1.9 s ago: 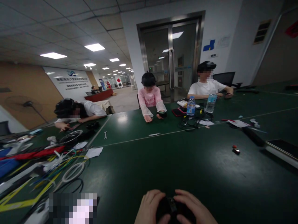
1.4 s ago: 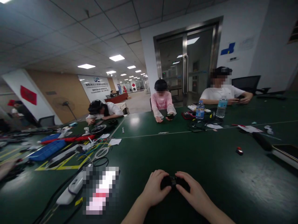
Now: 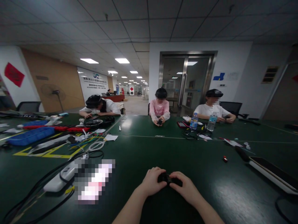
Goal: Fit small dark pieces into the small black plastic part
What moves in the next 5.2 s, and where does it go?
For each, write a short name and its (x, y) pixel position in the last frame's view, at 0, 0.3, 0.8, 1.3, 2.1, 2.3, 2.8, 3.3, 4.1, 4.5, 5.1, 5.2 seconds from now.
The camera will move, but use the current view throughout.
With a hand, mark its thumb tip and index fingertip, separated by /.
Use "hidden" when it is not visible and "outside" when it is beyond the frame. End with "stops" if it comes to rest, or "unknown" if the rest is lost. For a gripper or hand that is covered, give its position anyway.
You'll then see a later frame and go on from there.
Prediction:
small dark metallic piece: (169, 179) (169, 179) (170, 176) (177, 169) (186, 165) (187, 164) (187, 163) (183, 167) (171, 175) hidden hidden hidden
right hand: (172, 184)/(169, 178) (172, 183)/(169, 179) (173, 179)/(170, 175) (179, 173)/(176, 167) (187, 167)/(186, 162) (190, 166)/(188, 162) (190, 166)/(188, 161) (185, 168)/(182, 164) (174, 179)/(171, 173) (172, 184)/(168, 179) stops

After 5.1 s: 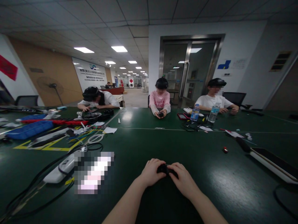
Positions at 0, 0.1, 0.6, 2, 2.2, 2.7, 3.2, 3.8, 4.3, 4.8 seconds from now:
small black plastic part: (164, 169) (164, 169) (164, 168) (169, 165) (169, 165) (169, 164) (170, 159) (170, 163) (171, 160) (171, 158)
small dark metallic piece: hidden hidden hidden (171, 166) (171, 167) (171, 166) (172, 160) (172, 163) (174, 161) (173, 158)
left hand: (165, 175)/(166, 164) (165, 175)/(166, 165) (165, 176)/(167, 165) (170, 171)/(169, 163) (170, 170)/(169, 163) (171, 168)/(170, 161) (156, 151)/(168, 151) (158, 155)/(167, 155) (174, 165)/(172, 155) (168, 157)/(168, 153)
right hand: (171, 174)/(165, 168) (171, 174)/(165, 168) (171, 174)/(166, 168) (174, 169)/(170, 164) (174, 168)/(169, 166) (175, 167)/(170, 165) (175, 163)/(171, 157) (176, 167)/(172, 158) (176, 164)/(173, 158) (177, 165)/(173, 156)

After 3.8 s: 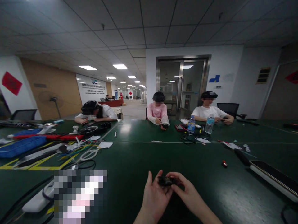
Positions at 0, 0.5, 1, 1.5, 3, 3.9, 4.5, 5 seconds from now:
small black plastic part: (166, 182) (167, 178) (167, 176) (167, 176) (164, 183) stops
left hand: (153, 172)/(163, 172) (170, 184)/(167, 172) (164, 175)/(163, 170) (162, 174)/(163, 169) (157, 172)/(169, 174) stops
right hand: (172, 186)/(168, 176) (172, 183)/(169, 175) (173, 183)/(169, 173) (173, 182)/(171, 173) (171, 190)/(166, 177) (169, 189)/(164, 182) (171, 191)/(165, 180) (170, 189)/(165, 179)

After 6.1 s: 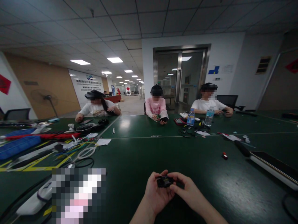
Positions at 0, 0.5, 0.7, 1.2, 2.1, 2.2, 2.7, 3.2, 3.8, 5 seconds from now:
small dark metallic piece: (166, 181) (166, 180) (167, 181) (167, 182) (166, 180) (167, 181) (166, 180) (179, 166) (185, 166) (166, 180)
left hand: (161, 173)/(167, 171) (160, 171)/(169, 169) (160, 171)/(170, 170) (160, 170)/(170, 170) (156, 168)/(170, 170) stops
right hand: (172, 187)/(166, 178) (171, 186)/(166, 175) (170, 187)/(165, 176) (170, 186)/(165, 181) (168, 184)/(164, 180) (168, 185)/(164, 180) (168, 182)/(164, 179) (182, 168)/(180, 164) (186, 166)/(185, 165) (169, 184)/(165, 176)

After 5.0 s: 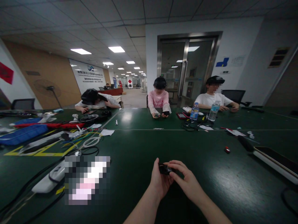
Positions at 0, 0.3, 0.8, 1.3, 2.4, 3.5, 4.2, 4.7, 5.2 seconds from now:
left hand: (160, 159)/(169, 163) (160, 159)/(169, 165) (161, 158)/(171, 161) (159, 156)/(165, 157) (168, 169)/(165, 160) (164, 176)/(164, 168) (165, 178)/(164, 169) stops
right hand: (171, 172)/(167, 165) (170, 174)/(166, 167) (172, 176)/(168, 164) (174, 172)/(172, 160) (174, 170)/(170, 163) (171, 176)/(167, 169) (171, 177)/(167, 171) stops

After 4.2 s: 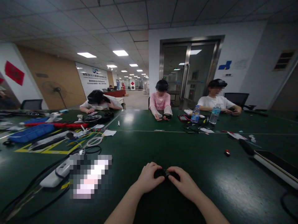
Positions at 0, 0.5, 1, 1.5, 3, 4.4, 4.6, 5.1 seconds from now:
small dark metallic piece: (167, 174) (167, 175) (168, 175) (168, 174) (182, 158) (175, 161) (172, 165) (168, 175)
right hand: (170, 177)/(166, 171) (170, 178)/(167, 172) (170, 179)/(166, 173) (170, 177)/(166, 173) (183, 160)/(182, 154) (177, 164)/(176, 157) (173, 167)/(171, 161) (169, 178)/(164, 173)

